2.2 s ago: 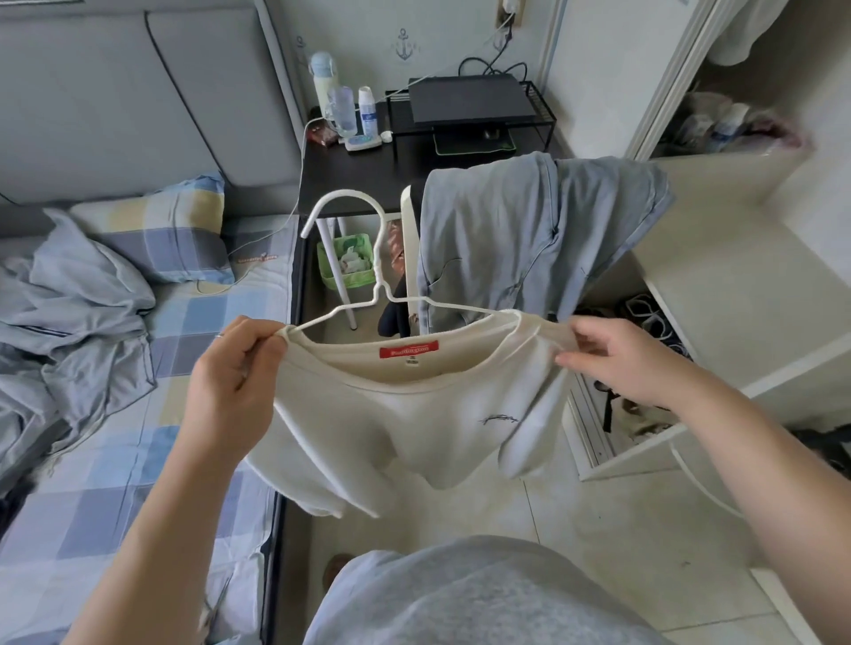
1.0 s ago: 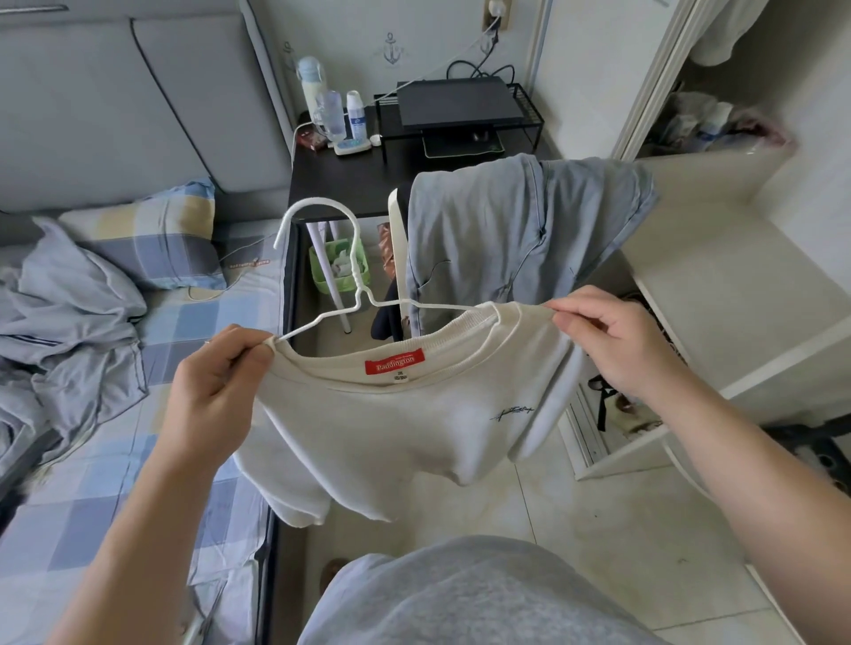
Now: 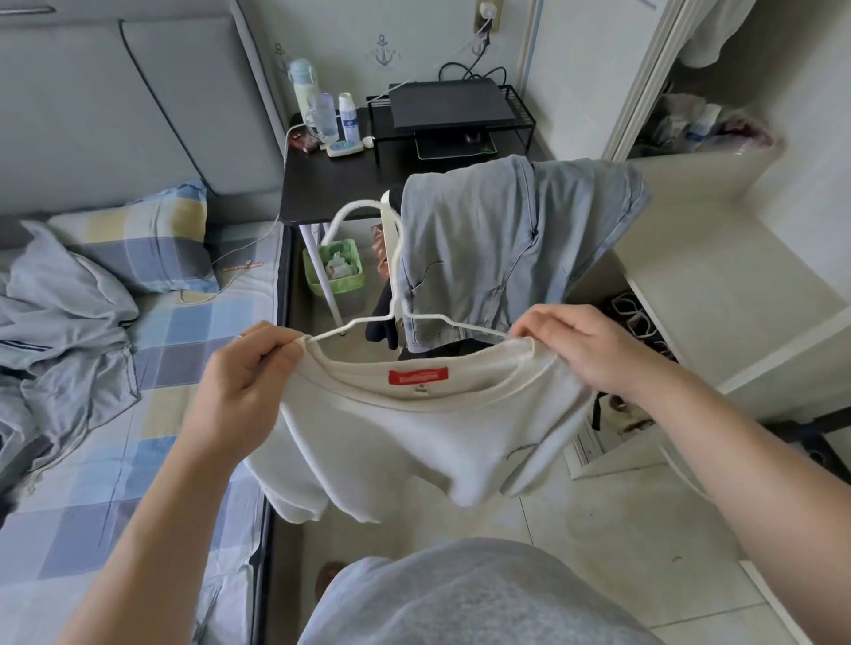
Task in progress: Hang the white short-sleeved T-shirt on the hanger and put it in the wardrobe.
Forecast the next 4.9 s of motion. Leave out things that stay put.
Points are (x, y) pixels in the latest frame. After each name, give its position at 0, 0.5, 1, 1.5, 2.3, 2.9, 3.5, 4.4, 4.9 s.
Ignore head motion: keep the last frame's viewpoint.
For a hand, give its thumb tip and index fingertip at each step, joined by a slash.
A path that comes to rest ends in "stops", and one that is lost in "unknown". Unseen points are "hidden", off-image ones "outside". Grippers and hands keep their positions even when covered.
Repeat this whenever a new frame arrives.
white T-shirt with red label: (419, 436) (442, 413) (441, 411) (456, 417) (421, 402) (431, 392) (419, 402) (431, 415) (445, 416)
white wire hanger: (399, 303) (496, 261) (506, 278) (463, 288) (396, 264) (390, 253) (394, 251) (442, 257) (497, 270)
left hand: (291, 346)/(313, 355) (316, 382)/(289, 338) (228, 342)/(244, 330) (339, 321)/(341, 329) (293, 323)/(307, 330) (296, 321)/(293, 319) (296, 317)/(294, 316) (313, 324)/(313, 317) (339, 319)/(339, 319)
right hand: (522, 315)/(507, 344) (515, 280)/(532, 318) (529, 300)/(545, 336) (498, 320)/(499, 334) (556, 270)/(555, 289) (561, 271)/(547, 256) (534, 285)/(532, 278) (535, 289)/(529, 301) (532, 303)/(539, 322)

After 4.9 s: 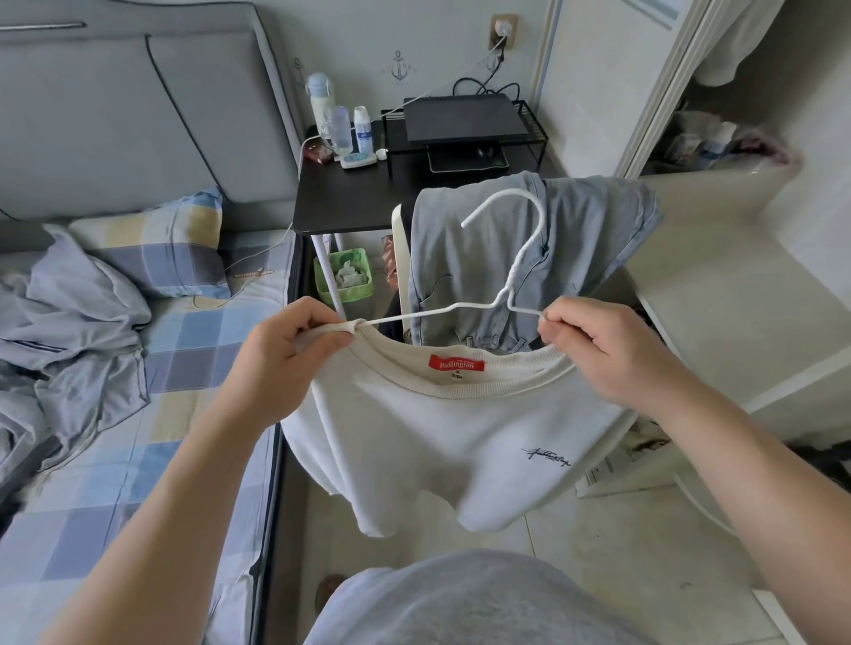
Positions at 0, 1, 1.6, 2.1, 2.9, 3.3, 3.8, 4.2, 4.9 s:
white T-shirt with red label: (452, 436) (713, 359) outside outside outside outside outside outside outside
white wire hanger: (508, 290) outside outside outside hidden hidden outside outside outside
left hand: (348, 335)/(348, 335) (717, 139)/(717, 153) outside outside outside outside outside outside outside
right hand: (542, 324)/(549, 344) outside outside outside unknown

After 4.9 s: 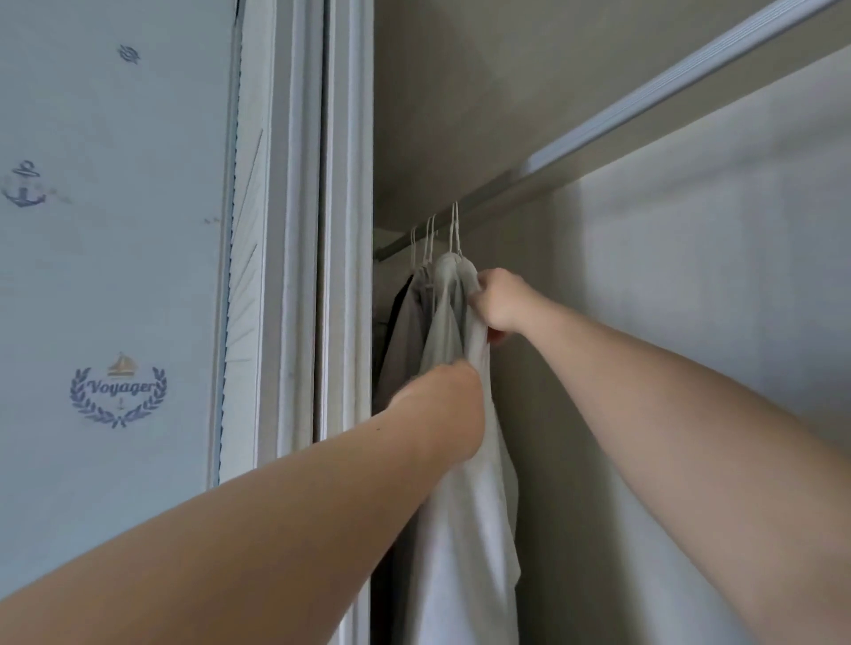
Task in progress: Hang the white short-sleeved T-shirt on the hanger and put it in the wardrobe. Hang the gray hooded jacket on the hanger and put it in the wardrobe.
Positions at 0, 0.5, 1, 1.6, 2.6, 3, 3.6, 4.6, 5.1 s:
white T-shirt with red label: (472, 479) (471, 493) outside hidden hidden hidden hidden hidden hidden
white wire hanger: (459, 247) (460, 254) (406, 217) hidden hidden hidden hidden hidden hidden
left hand: (451, 408)/(452, 382) (434, 428)/(443, 398) (175, 503)/(209, 381) unknown
right hand: (483, 296)/(472, 308) (465, 303)/(471, 290) (343, 339)/(370, 252) unknown

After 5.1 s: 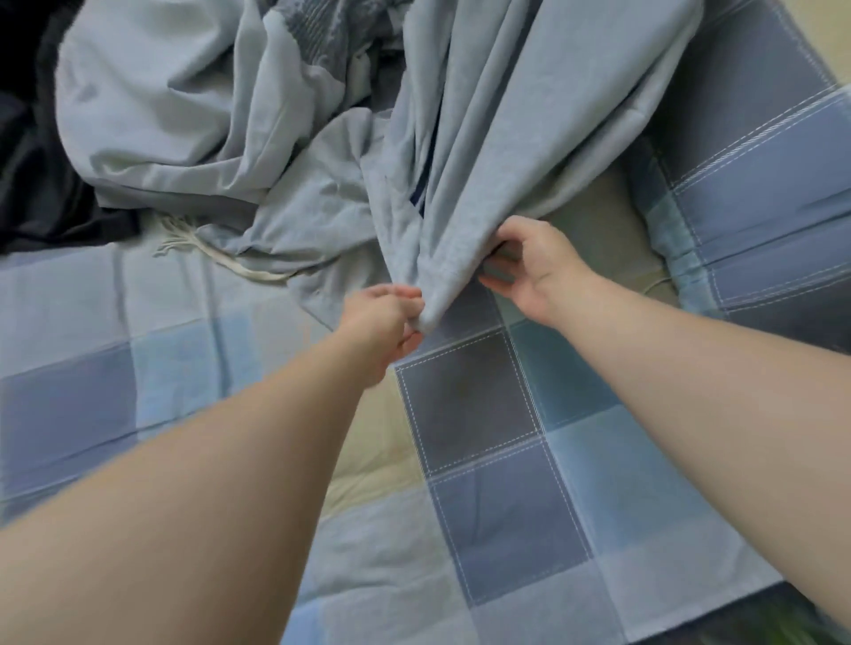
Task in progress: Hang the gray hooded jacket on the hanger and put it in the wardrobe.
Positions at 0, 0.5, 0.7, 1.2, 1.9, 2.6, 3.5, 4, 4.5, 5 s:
gray hooded jacket with dark stripes: (519, 126) (378, 431) (270, 638) outside (439, 413) (446, 450) hidden hidden hidden hidden
left hand: (419, 308)/(418, 299) outside outside outside (477, 257)/(456, 220) (415, 338)/(416, 326) unknown
right hand: (487, 237)/(487, 225) (408, 527)/(403, 512) outside outside (540, 286)/(586, 248) (588, 334)/(585, 338) unknown

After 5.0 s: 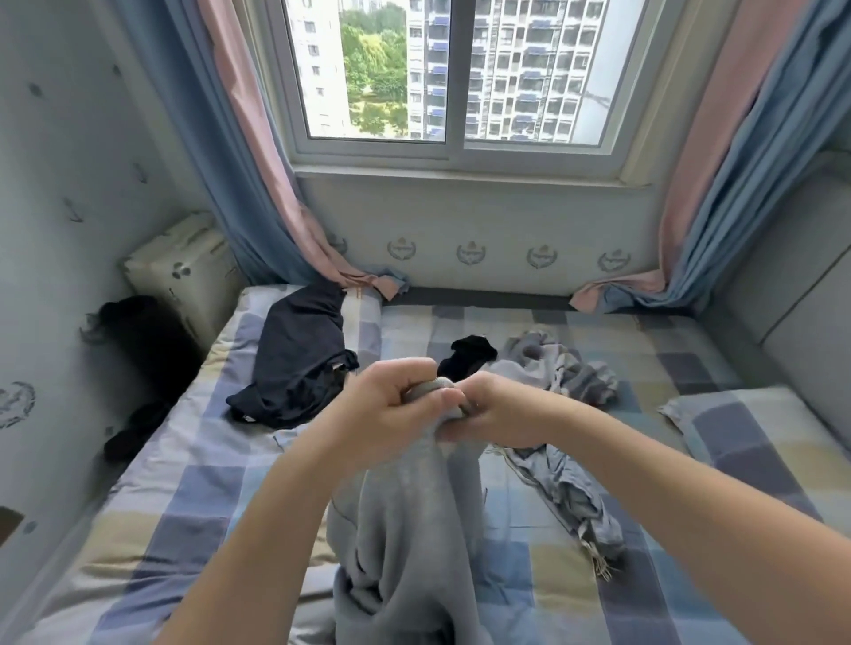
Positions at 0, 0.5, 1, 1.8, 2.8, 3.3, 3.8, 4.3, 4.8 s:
gray hooded jacket with dark stripes: (406, 525) (460, 485) (462, 498) (481, 491) (494, 531) (468, 527) (476, 523) (483, 501) (471, 518)
left hand: (455, 394)/(404, 406) (438, 436)/(402, 451) (455, 329)/(447, 392) (427, 356)/(445, 366) (487, 397)/(490, 418) (411, 399)/(411, 423) (394, 394)/(407, 403) (536, 539)/(517, 525) (468, 423)/(477, 443)
right hand: (441, 433)/(436, 424) (511, 335)/(506, 325) (467, 470)/(469, 460) (518, 416)/(504, 417) (529, 441)/(528, 436) (565, 496)/(550, 485) (558, 470)/(560, 491) (540, 406)/(522, 423) (518, 451)/(512, 437)

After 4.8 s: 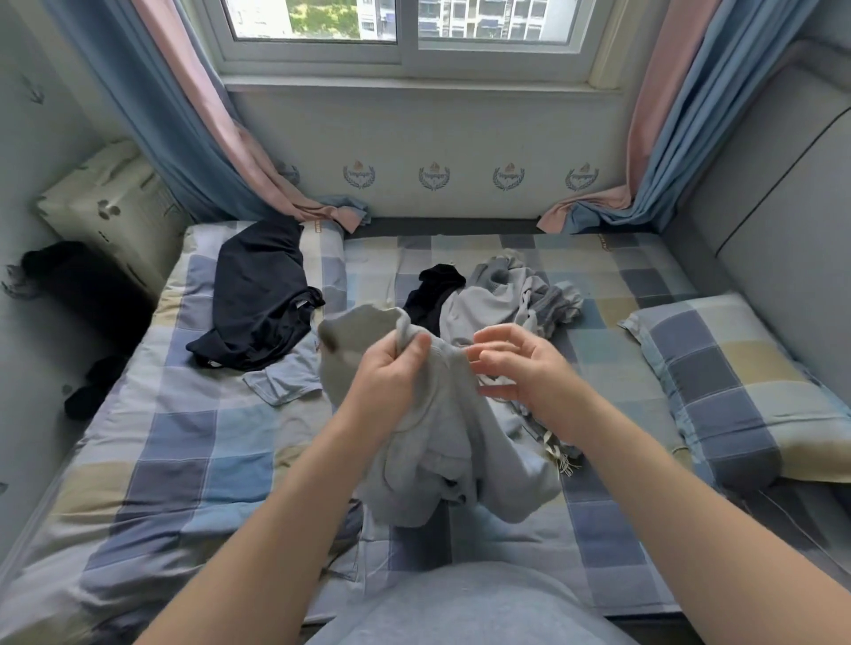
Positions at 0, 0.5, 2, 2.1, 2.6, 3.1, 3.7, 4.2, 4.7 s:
gray hooded jacket with dark stripes: (432, 426) (424, 444) (452, 448) (443, 455) (488, 463) (451, 443) (459, 452) (472, 439) (461, 444)
left hand: (426, 335)/(436, 354) (354, 276)/(374, 287) (398, 336)/(420, 345) (400, 338)/(421, 350) (488, 456)/(475, 429) (404, 347)/(424, 350) (457, 422)/(435, 399) (402, 422)/(417, 420) (432, 400)/(446, 415)
right hand: (478, 360)/(473, 347) (484, 423)/(493, 436) (466, 454)/(464, 409) (480, 440)/(476, 435) (490, 348)/(477, 359) (471, 462)/(468, 387) (489, 369)/(467, 368) (552, 370)/(541, 366) (479, 398)/(516, 359)

